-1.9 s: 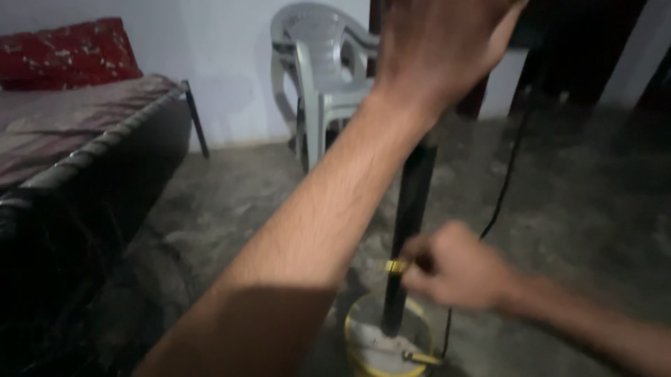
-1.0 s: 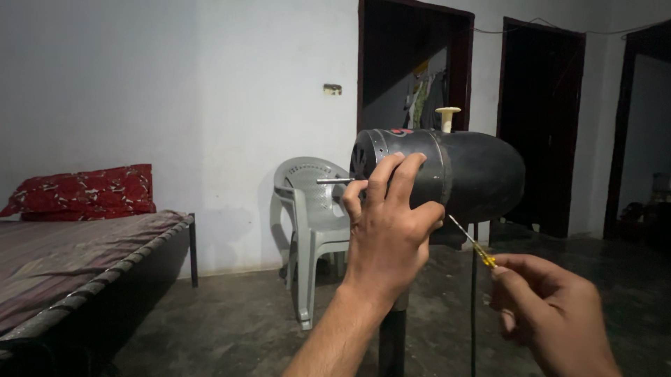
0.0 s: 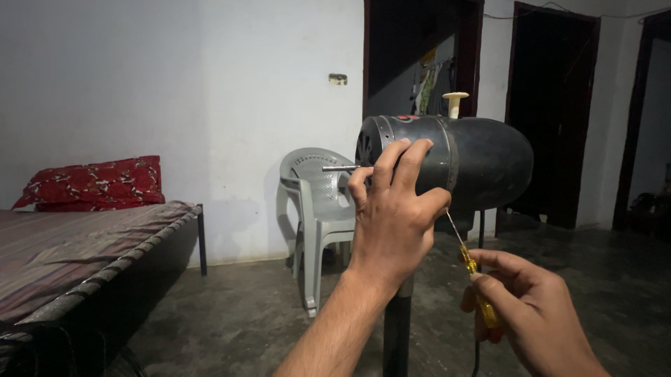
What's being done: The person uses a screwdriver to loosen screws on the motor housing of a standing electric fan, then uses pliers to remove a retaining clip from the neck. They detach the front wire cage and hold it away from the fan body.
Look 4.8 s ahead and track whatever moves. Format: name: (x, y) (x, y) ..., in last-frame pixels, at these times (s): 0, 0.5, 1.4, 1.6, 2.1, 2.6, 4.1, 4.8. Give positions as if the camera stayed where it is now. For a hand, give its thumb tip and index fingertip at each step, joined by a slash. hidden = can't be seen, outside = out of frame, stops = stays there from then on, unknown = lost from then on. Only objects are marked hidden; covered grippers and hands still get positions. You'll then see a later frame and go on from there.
yellow-handled screwdriver: (472, 267) (472, 264) (472, 260) (473, 261) (474, 261) (473, 255) (461, 241) (447, 237)
left hand: (435, 206)/(441, 215) (427, 206)/(441, 214) (437, 206)/(444, 214) (436, 207)/(445, 214) (430, 217)/(445, 210) (434, 215)/(446, 210) (439, 212)/(443, 182) (431, 212)/(414, 131)
right hand: (479, 279)/(474, 265) (479, 279)/(472, 264) (481, 272)/(470, 255) (483, 272)/(473, 256) (480, 274)/(475, 257) (472, 270)/(475, 253) (470, 246)/(467, 250) (456, 242)/(458, 249)

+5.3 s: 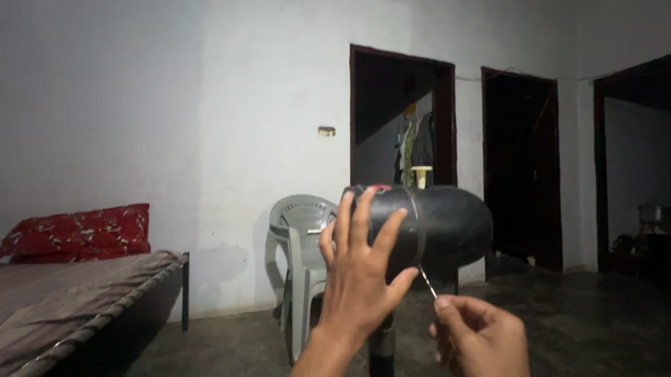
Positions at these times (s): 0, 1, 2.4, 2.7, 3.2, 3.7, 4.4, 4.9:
yellow-handled screwdriver: (434, 294) (444, 327) (445, 337) (452, 334) (444, 341) (444, 337) (437, 294) (432, 297)
left hand: (416, 275)/(402, 213) (431, 277)/(435, 284) (427, 273)/(429, 274) (424, 272)/(429, 275) (427, 271)/(429, 273) (423, 268)/(427, 273) (420, 305)/(422, 310) (388, 244)/(335, 182)
right hand: (438, 300)/(436, 307) (434, 311)/(440, 313) (436, 314)/(433, 318) (442, 306)/(438, 317) (430, 314)/(435, 316) (434, 309)/(437, 314) (441, 302)/(443, 310) (432, 302)/(440, 303)

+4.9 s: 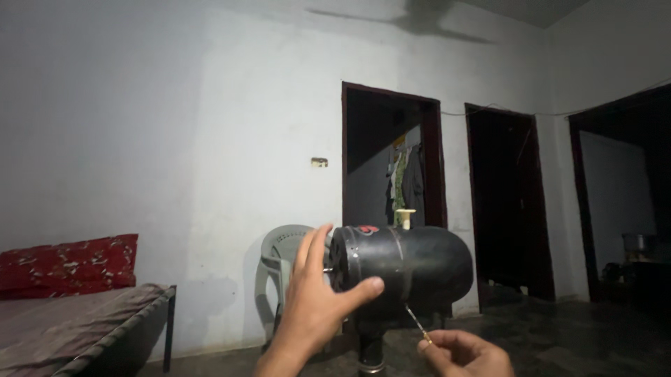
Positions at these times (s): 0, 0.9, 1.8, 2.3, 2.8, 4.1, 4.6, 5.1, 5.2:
yellow-handled screwdriver: (425, 335) (426, 327) (423, 323) (421, 325) (436, 353) (446, 308) (450, 309) (440, 323) (447, 350)
left hand: (379, 284)/(327, 221) (388, 297)/(342, 229) (387, 321)/(352, 226) (382, 322)/(351, 226) (378, 319)/(349, 225) (388, 318)/(360, 225) (376, 290)/(326, 235) (366, 295)/(323, 288) (366, 294)/(325, 287)
right hand: (425, 340)/(432, 341) (429, 337)/(430, 341) (433, 334)/(419, 338) (423, 332)/(421, 338) (426, 331)/(417, 333) (418, 300)/(417, 308) (422, 302)/(422, 308) (419, 322)/(420, 334) (424, 340)/(434, 356)

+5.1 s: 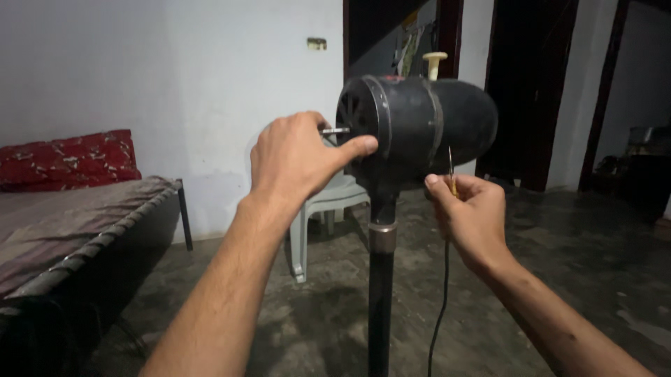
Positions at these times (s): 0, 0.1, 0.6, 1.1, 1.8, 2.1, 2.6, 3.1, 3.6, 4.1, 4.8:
yellow-handled screwdriver: (453, 183) (456, 211) hidden hidden hidden (470, 211) (478, 157) hidden hidden hidden (459, 168)
black fan motor housing: (416, 124) (416, 123) (418, 121) (421, 121) (414, 120) (411, 119) (404, 117) (391, 113) (393, 111) (407, 113) (373, 116)
black power cord: (446, 283) (446, 283) (461, 257) (460, 254) (438, 276) stops
left hand: (375, 149)/(326, 147) (374, 148)/(328, 146) (375, 147)/(329, 141) (377, 147)/(327, 136) (375, 152)/(328, 147) (374, 148)/(323, 148) (413, 147)/(352, 146) (414, 134)/(375, 141) (412, 120)/(394, 158) (403, 95)/(390, 114) (421, 149)/(385, 77)
right hand: (430, 183)/(429, 196) (432, 202)/(440, 217) (457, 298)/(466, 306) (464, 285)/(471, 266) (455, 266)/(451, 267) (440, 227)/(453, 216) (414, 171)/(439, 137) (391, 163)/(432, 98) (404, 135)/(441, 102) (403, 130)/(450, 106) (451, 122)/(444, 106)

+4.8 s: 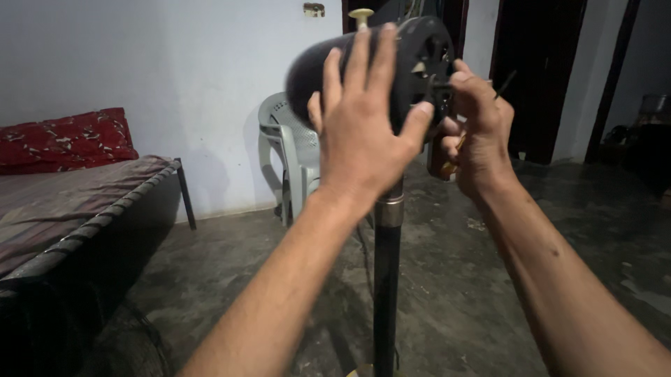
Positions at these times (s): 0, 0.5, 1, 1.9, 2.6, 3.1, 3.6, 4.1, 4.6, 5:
yellow-handled screwdriver: (467, 134) (468, 114) hidden hidden hidden (385, 375) (425, 271) (454, 195) (483, 122) (454, 133)
black fan motor housing: (372, 79) (355, 85) (359, 86) hidden hidden hidden (358, 80) (358, 80) (361, 96) (346, 100)
small metal screw: hidden hidden hidden hidden hidden hidden hidden (398, 159) (381, 144) (369, 133)
left hand: (425, 113)/(386, 28) (447, 120)/(459, 28) (441, 144)/(472, 49) outside outside outside (382, 285)/(392, 279) (394, 165)/(393, 162) (376, 91)/(376, 78) (352, 108)/(338, 26)
right hand: (460, 80)/(451, 66) (483, 70)/(427, 79) (434, 116)/(433, 97) outside outside outside (392, 283)/(388, 299) (408, 157)/(401, 179) (423, 122)/(419, 134) (397, 127)/(400, 141)

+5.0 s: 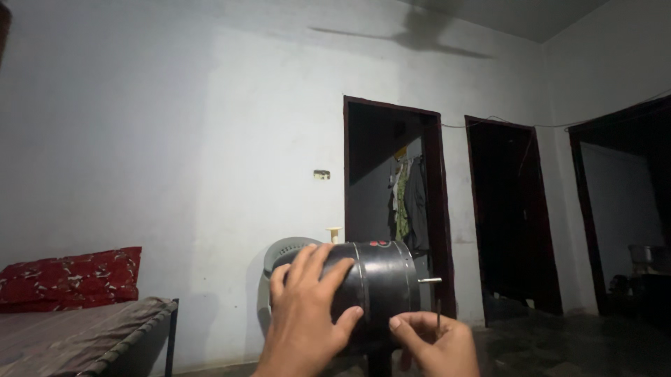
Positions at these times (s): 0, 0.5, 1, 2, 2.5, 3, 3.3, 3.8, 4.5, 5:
yellow-handled screwdriver: (438, 323) (394, 314) (401, 310) (415, 300) (419, 303) (423, 308) (436, 301) (417, 308) (422, 317) hidden
small metal screw: (370, 323) (359, 309) (372, 310) (378, 308) (380, 308) (380, 310) (382, 310) (383, 311) (379, 312) (376, 310)
left hand: (357, 314)/(347, 258) (321, 293)/(281, 249) (330, 299)/(282, 246) (375, 325)/(344, 250) (373, 320)/(341, 250) (370, 318)/(349, 255) (371, 316)/(350, 256) (369, 319)/(349, 257) stops
right hand: (392, 316)/(395, 326) (364, 311)/(368, 308) (372, 311)/(377, 306) (382, 309)/(388, 303) (383, 309)/(389, 309) (381, 309)/(387, 316) (388, 308)/(395, 318) (388, 313)/(390, 319) (381, 310)/(383, 316) (381, 319)/(381, 302)

